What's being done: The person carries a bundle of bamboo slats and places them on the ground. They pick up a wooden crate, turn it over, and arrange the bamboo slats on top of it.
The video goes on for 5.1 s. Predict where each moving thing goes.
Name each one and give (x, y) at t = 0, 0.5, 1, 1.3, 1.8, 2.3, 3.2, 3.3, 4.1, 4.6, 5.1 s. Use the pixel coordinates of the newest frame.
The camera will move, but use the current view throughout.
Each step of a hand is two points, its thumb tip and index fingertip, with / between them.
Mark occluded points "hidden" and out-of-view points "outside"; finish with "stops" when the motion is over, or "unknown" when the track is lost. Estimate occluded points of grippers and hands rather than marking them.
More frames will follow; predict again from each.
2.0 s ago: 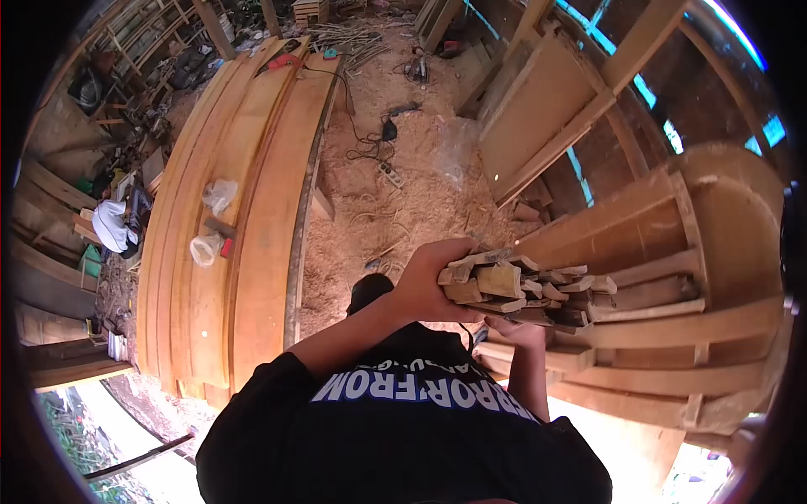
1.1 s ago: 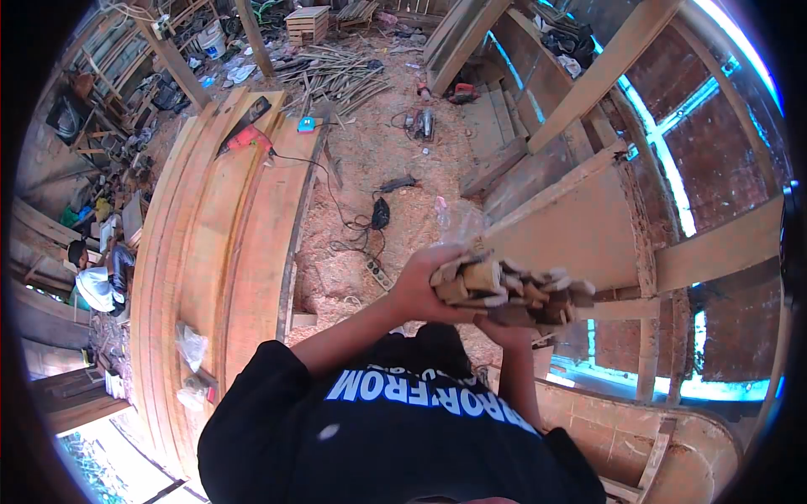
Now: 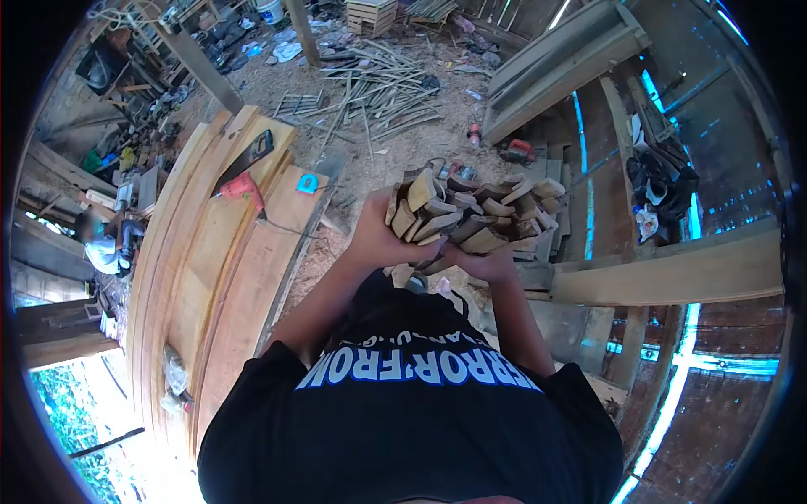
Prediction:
bundle of bamboo slats: (422, 212) (456, 116) (404, 24) (368, 1) outside outside outside outside outside outside (415, 11)
bundle of bamboo slats: (504, 219) (526, 179) (474, 95) (471, 63) (499, 34) (515, 21) outside outside outside (466, 1) (451, 30)
left hand: (441, 242)/(433, 202) (467, 143)/(463, 112) (413, 35)/(412, 26) (382, 4)/(377, 0) outside outside outside outside outside outside (419, 15)/(411, 19)
right hand: (439, 249)/(448, 205) (479, 162)/(491, 140) (420, 52)/(429, 42) (423, 13)/(429, 3) outside outside outside outside outside outside (443, 6)/(445, 11)

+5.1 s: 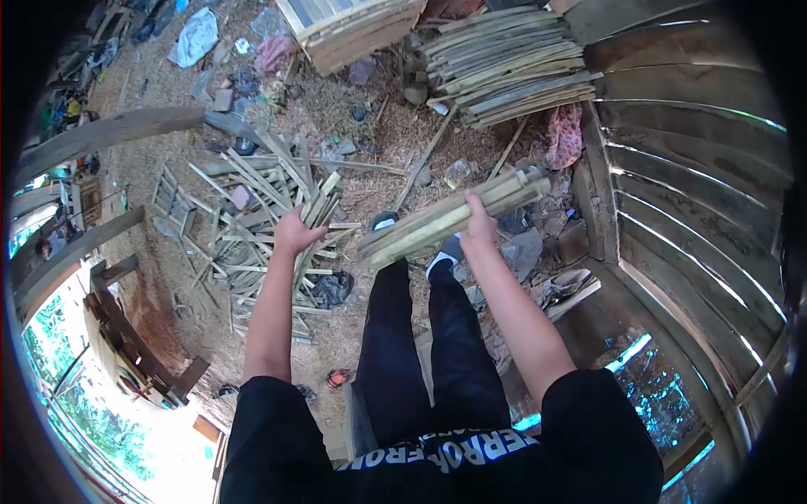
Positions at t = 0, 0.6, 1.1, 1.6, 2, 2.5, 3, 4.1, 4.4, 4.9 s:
bundle of bamboo slats: (313, 220) (323, 194) (332, 184) (332, 184) (332, 184) hidden hidden hidden hidden hidden
bundle of bamboo slats: (459, 217) (372, 197) (413, 164) stops
left hand: (326, 230)/(312, 211) (325, 201)/(305, 177) (329, 211)/(318, 200) (382, 144)/(381, 144) (421, 86)/(425, 94) (450, 77)/(472, 77) (452, 72)/(474, 72) (422, 59)/(428, 56) (433, 56)/(454, 55) (434, 56)/(421, 55)
right hand: (467, 192)/(471, 191) (377, 179)/(381, 184) (415, 184)/(412, 187) (460, 160)/(453, 161) (499, 124)/(496, 122) (578, 158)/(574, 150) (564, 174)/(567, 165) (509, 152)/(518, 140) (507, 159)/(517, 146) (494, 165)/(504, 149)

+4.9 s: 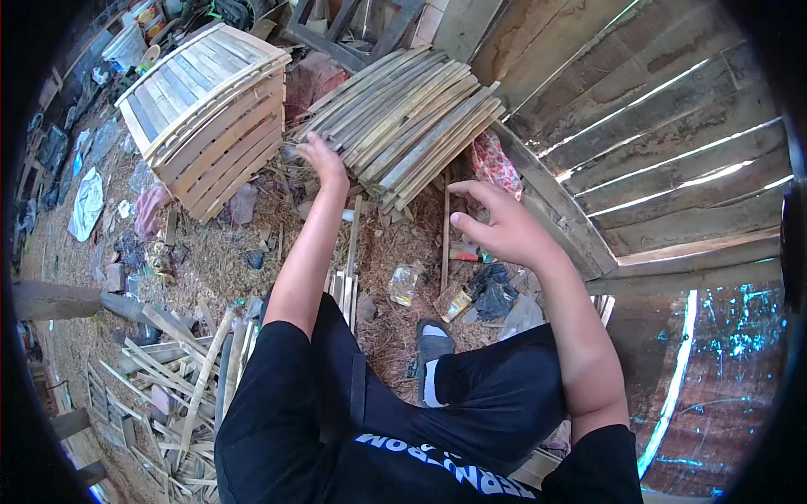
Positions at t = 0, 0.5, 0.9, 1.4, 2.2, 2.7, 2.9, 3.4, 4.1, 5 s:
left hand: (308, 132)/(296, 146) (297, 132)/(309, 129) (307, 128)/(306, 134) (309, 125)/(308, 131) (315, 127)/(305, 131) (317, 146)/(304, 146) (323, 138)/(309, 138) (318, 147)/(320, 147) (327, 161)/(337, 156) (342, 175)/(365, 160)
right hand: (456, 218)/(454, 189) (452, 248)/(451, 212) (445, 252)/(443, 214) (454, 256)/(448, 218) (459, 263)/(453, 223) (456, 264)/(447, 224) (452, 272)/(442, 232) (467, 272)/(459, 234) (476, 288)/(469, 247) (487, 292)/(481, 254)

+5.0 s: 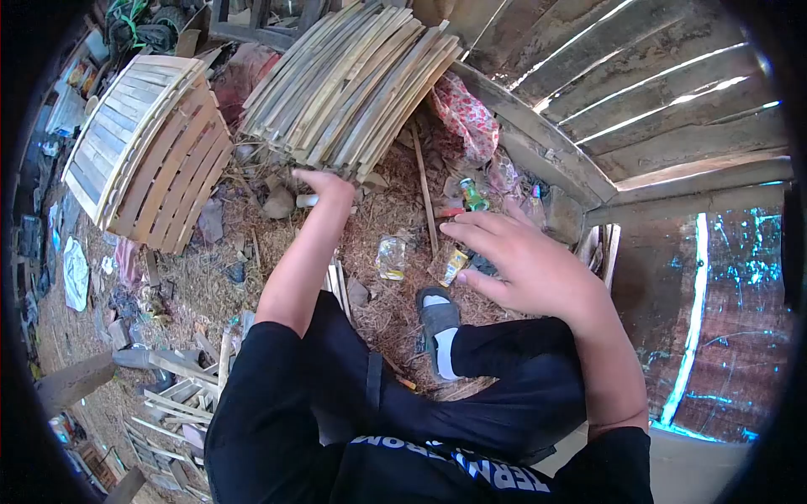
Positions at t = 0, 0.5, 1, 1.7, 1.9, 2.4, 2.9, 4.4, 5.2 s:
large stack of bamboo slats: (349, 88) (349, 88) (349, 88) (349, 88) (349, 88) (347, 86) (356, 86) (366, 80) (377, 72)
left hand: (291, 166)/(313, 140) (281, 159)/(303, 132) (310, 157)/(328, 150) (291, 156)/(323, 134) (286, 155)/(318, 133) (300, 152)/(321, 140) (308, 144)/(323, 137) (315, 135)/(271, 158) (402, 163)/(394, 118)
right hand: (467, 275)/(451, 229) (465, 264)/(446, 218) (403, 256)/(389, 193) (412, 164)/(399, 133) (438, 152)/(427, 130) (455, 92)/(454, 78) (451, 34)/(455, 33) (440, 34)/(443, 9) (432, 136)/(424, 111)

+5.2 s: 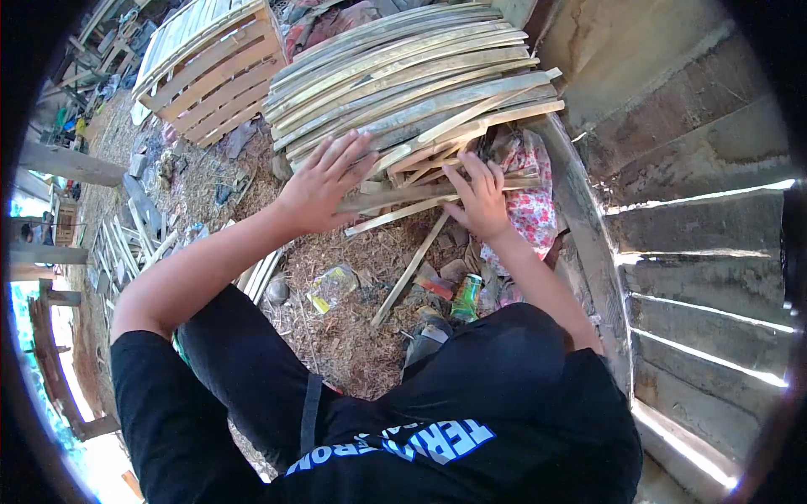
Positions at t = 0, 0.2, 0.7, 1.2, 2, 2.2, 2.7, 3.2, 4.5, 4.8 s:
handful of bamboo slats: hidden hidden (432, 129) (432, 129) (416, 149) (413, 150) (397, 148) (388, 152) (427, 232) (423, 227)
left hand: (359, 208)/(377, 149) (355, 211)/(382, 147) (354, 176)/(374, 126) (357, 164)/(375, 120) (361, 176)/(363, 139) (358, 185)/(362, 144) (344, 180)/(363, 142) (329, 209)/(345, 158) (363, 262)/(375, 236) (363, 262)/(376, 246)
right hand: (447, 202)/(446, 163) (434, 191)/(448, 143) (439, 151)/(444, 107) (455, 138)/(436, 88) (454, 154)/(437, 111) (454, 155)/(433, 113) (456, 157)/(434, 117) (458, 152)/(437, 125) (452, 252)/(451, 225) (449, 241)/(454, 220)

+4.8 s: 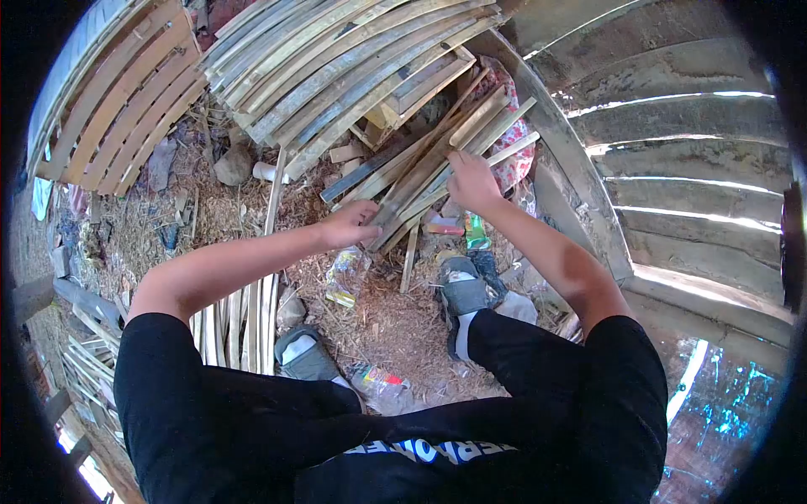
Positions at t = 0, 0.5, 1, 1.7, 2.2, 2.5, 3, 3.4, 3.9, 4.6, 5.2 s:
single gray bamboo slat: hidden (450, 187) (450, 187) (450, 187) (450, 187) (450, 187) (450, 187) (458, 197) (457, 204) (419, 210) (216, 297)
left hand: (385, 233)/(382, 211) (362, 219)/(370, 200) (333, 191)/(356, 148) (344, 182)/(355, 151) (317, 190)/(330, 142) (335, 152)/(344, 114) (342, 165)/(351, 141) (348, 227)/(357, 211) (337, 226)/(333, 218) (359, 246)/(344, 209) (205, 273)/(205, 251)
right hand: (453, 179)/(451, 158) (453, 95)/(456, 70) (417, 112)/(414, 75) (417, 110)/(419, 71) (419, 111)/(424, 69) (417, 109)/(422, 68) (431, 208)/(415, 177) (448, 210)/(432, 197) (431, 210)/(422, 201) (400, 218)/(389, 193) (291, 273)/(251, 248)

